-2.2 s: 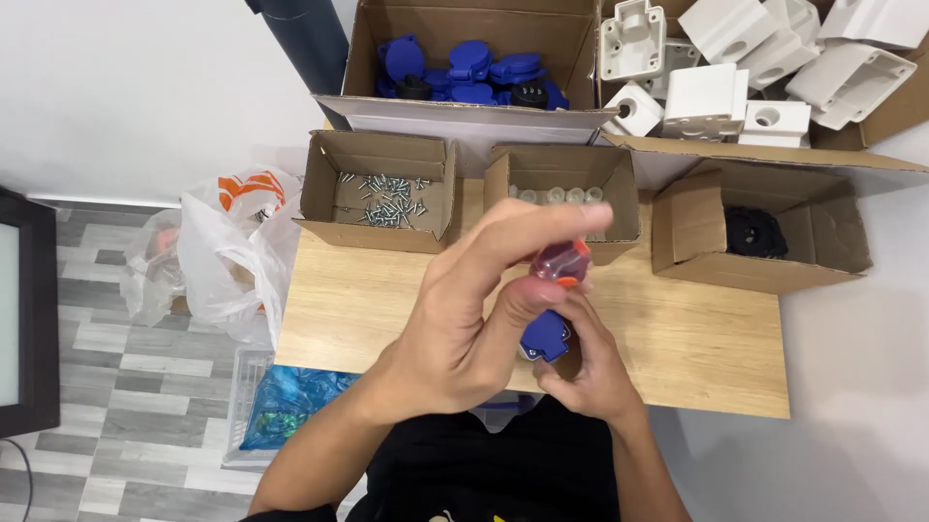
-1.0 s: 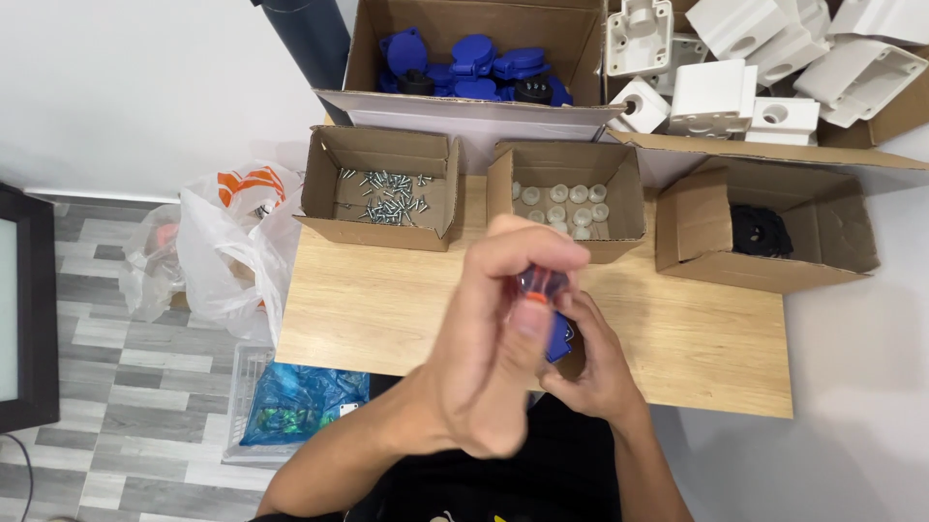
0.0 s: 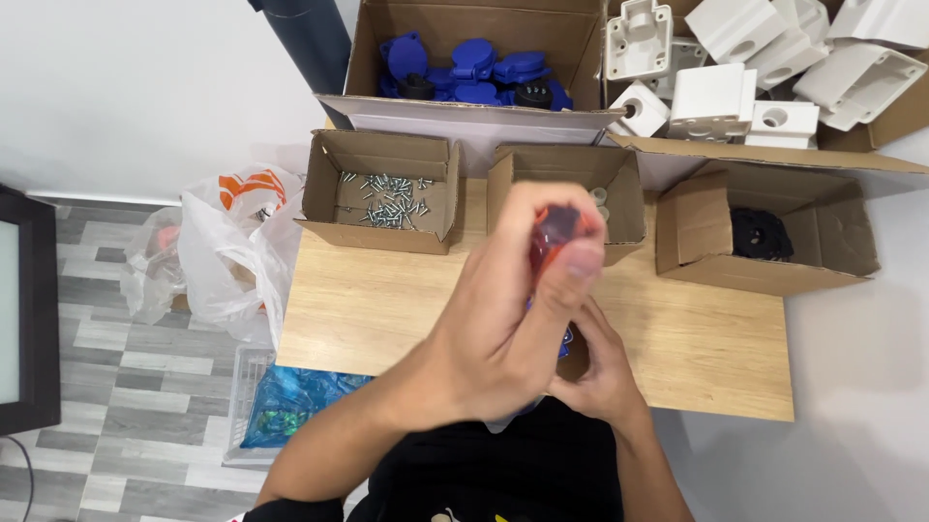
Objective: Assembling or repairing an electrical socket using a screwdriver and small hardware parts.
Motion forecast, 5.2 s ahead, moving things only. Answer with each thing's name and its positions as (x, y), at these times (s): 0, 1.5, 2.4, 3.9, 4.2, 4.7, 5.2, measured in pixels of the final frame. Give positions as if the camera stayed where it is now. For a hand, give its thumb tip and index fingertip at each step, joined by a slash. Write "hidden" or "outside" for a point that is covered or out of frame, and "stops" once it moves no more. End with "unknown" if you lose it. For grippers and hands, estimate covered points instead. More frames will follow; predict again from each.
orange-handled screwdriver: (555, 244) (599, 265) (560, 289) (459, 290) (463, 290) (444, 292) (444, 292)
assembled blue and white socket: (563, 342) (546, 342) (555, 347) (535, 328) (538, 333) (544, 362) (414, 438)
left hand: (583, 251)/(595, 228) (704, 290)/(611, 310) (512, 344)/(623, 302) (452, 307)/(477, 275) (467, 303)/(485, 280) (545, 399)/(533, 318) (394, 461)/(395, 407)
right hand: (539, 360)/(549, 294) (542, 358)/(557, 336) (539, 358)/(559, 337) (527, 363)/(545, 307) (531, 364)/(563, 297) (540, 406)/(547, 314) (561, 364)/(549, 315)

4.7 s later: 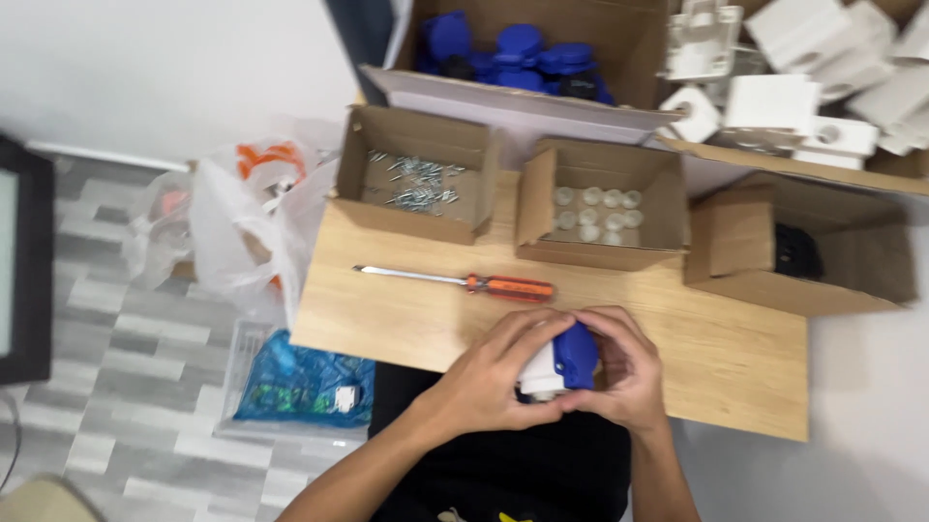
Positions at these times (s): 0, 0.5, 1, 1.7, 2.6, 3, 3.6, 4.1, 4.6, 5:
assembled blue and white socket: (560, 361) (356, 434) (332, 394) hidden hidden hidden (289, 356) stops
blue flip-lid socket cover with black insert: (518, 45) (518, 45) (518, 45) (518, 45) (559, 6) (543, 210) (525, 358) (523, 355) (526, 356) (531, 356)
left hand: (573, 401)/(569, 318) (404, 449)/(407, 395) (352, 381)/(322, 380) (246, 183)/(240, 154) (547, 43)/(569, 8) (553, 239)/(584, 163) (525, 383)/(550, 347) (534, 381)/(520, 351) (540, 380)/(535, 342) (545, 385)/(539, 340)
right hand: (565, 407)/(576, 314) (588, 367)/(575, 315) (565, 353)/(557, 330) (535, 359)/(535, 339) (546, 357)/(542, 337) (556, 354)/(552, 334) (774, 128)/(791, 82) (815, 245)/(816, 257) (805, 253)/(760, 234) (768, 234)/(770, 219)

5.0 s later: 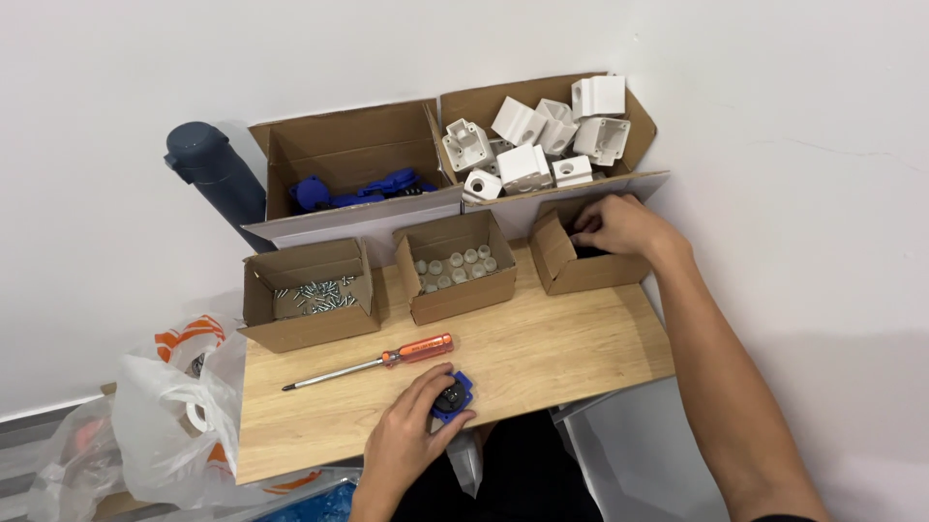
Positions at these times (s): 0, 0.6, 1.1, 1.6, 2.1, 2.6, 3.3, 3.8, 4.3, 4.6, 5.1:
black rubber gasket: hidden hidden (595, 240) (464, 365) (451, 397) stops
left hand: (472, 415)/(452, 379) (475, 416)/(455, 382) (475, 420)/(452, 383) (455, 418)/(430, 365) (468, 435)/(435, 362) (472, 433)/(438, 361) (471, 428)/(442, 368) (445, 425)/(444, 395) (443, 419)/(446, 412) (444, 417)/(448, 413) (441, 418)/(439, 423)
right hand: (575, 240)/(576, 231) (599, 248)/(576, 249) (600, 239)/(590, 220) (480, 369)/(480, 355) (470, 390)/(463, 393) (472, 393)/(461, 393) (466, 421)/(458, 401) (468, 417)/(461, 403) (472, 409)/(466, 411) stops

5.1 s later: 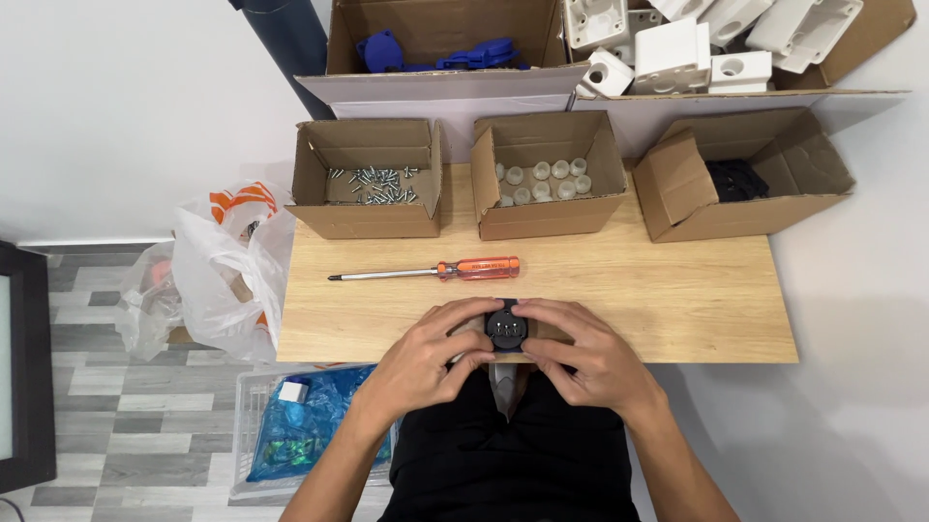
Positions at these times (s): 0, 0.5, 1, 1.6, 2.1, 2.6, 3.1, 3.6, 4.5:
blue flip-lid socket cover with black insert: (507, 328) (511, 326) (527, 321) (530, 324) (527, 327) (502, 326) (498, 319) (505, 321) (526, 318)
black rubber gasket: (507, 328) (511, 330) (527, 324) (530, 325) (527, 331) (503, 326) (498, 319) (503, 321) hidden
white plastic socket housing: (597, 19) (597, 19) (597, 19) (597, 19) (597, 19) (597, 19) (594, 15) (670, 69) (548, 326)
left hand: (493, 351)/(490, 356) (506, 354)/(499, 324) (515, 341)/(521, 313) (514, 325)/(516, 320) (545, 377)/(533, 291) (514, 355)/(517, 291) (518, 348)/(508, 279) (524, 350)/(506, 278) (550, 357)/(538, 293)
right hand: (525, 350)/(521, 352) (538, 320)/(527, 304) (548, 314)/(542, 311) (547, 319)/(552, 314) (550, 325)/(555, 320) (572, 254)/(570, 245) (619, 55)/outside (658, 122)/(735, 23) (538, 354)/(544, 293)

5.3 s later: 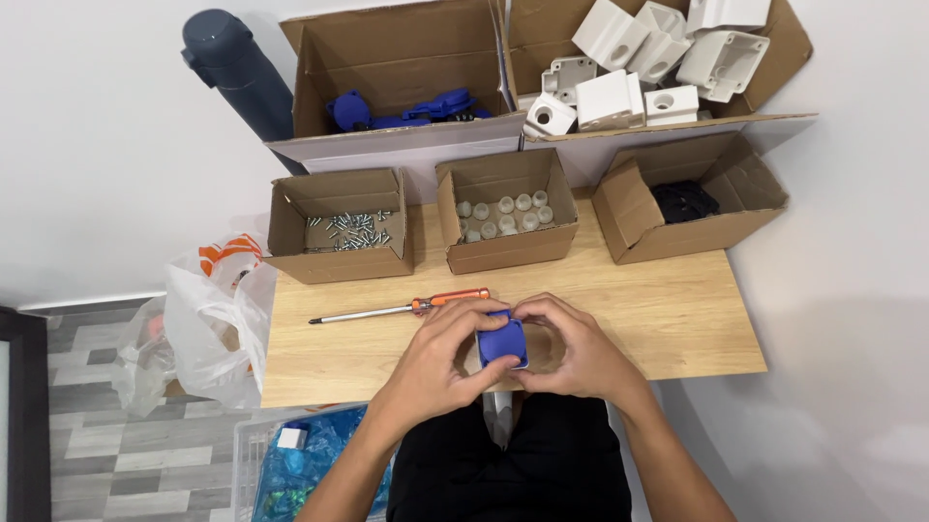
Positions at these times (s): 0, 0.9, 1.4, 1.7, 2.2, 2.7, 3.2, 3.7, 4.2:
blue flip-lid socket cover with black insert: (501, 341) (508, 357) (510, 357) (504, 331) (502, 326) (504, 331) (516, 324) (527, 311) (524, 321)
white plastic socket housing: (512, 360) (506, 365) (504, 359) (504, 356) (504, 350) (502, 353) (508, 341) (507, 332) (503, 344)
small translucent plastic plug: hidden hidden hidden hidden hidden (516, 198) (438, 333) (449, 328) (460, 339)
left hand: (515, 365)/(508, 325) (585, 283)/(560, 281) (595, 305)/(575, 296) (526, 197)/(521, 184) (509, 193)/(515, 195) (531, 211)/(510, 193) (444, 344)/(435, 302) (455, 336)/(454, 316) (463, 346)/(462, 323)
right hand: (515, 378)/(512, 320) (525, 371)/(528, 327) (518, 378)/(525, 318) (509, 373)/(516, 310) (506, 371)/(514, 302) (467, 378)/(496, 291) (495, 354)/(500, 290) (512, 337)/(523, 286) (510, 349)/(517, 299)

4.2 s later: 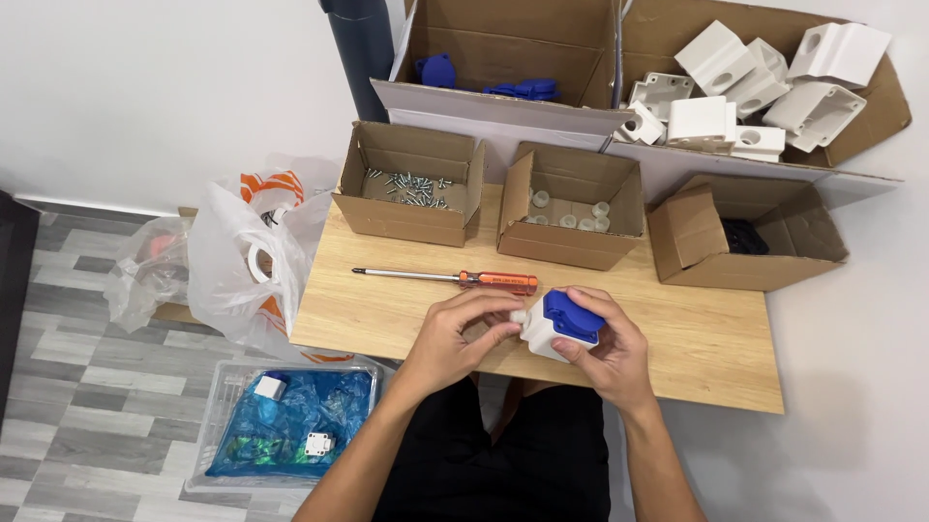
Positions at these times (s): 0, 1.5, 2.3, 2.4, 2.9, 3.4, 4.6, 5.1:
orange-handled screwdriver: (459, 278) (459, 278) (459, 278) (459, 278) (476, 286) (387, 200) (366, 119) (408, 329)
blue flip-lid socket cover with black insert: (573, 316) (564, 323) (564, 323) (568, 323) (570, 313) (555, 329) (552, 330) (562, 326)
white plastic socket housing: (549, 334) (545, 343) (547, 349) (553, 353) (553, 338) (543, 347) (542, 345) (558, 346)
small translucent plastic plug: (518, 318) (520, 330) (521, 341) (529, 346) (532, 327) (526, 337) stops
small metal screw: hidden hidden hidden hidden hidden hidden (503, 160) (538, 298)
left hand: (520, 325)/(524, 303) (523, 333)/(527, 317) (527, 344)/(528, 332) (530, 347)/(532, 342) (499, 299)/(514, 271) (377, 207)/(291, 81) (337, 114)/(230, 27) (354, 323)/(261, 286)
right hand: (554, 340)/(571, 293) (543, 350)/(562, 301) (544, 353)/(558, 303) (554, 351)/(566, 302) (551, 339)/(561, 294) (536, 357)/(544, 311) (532, 357)/(541, 308) (561, 379)/(585, 338)

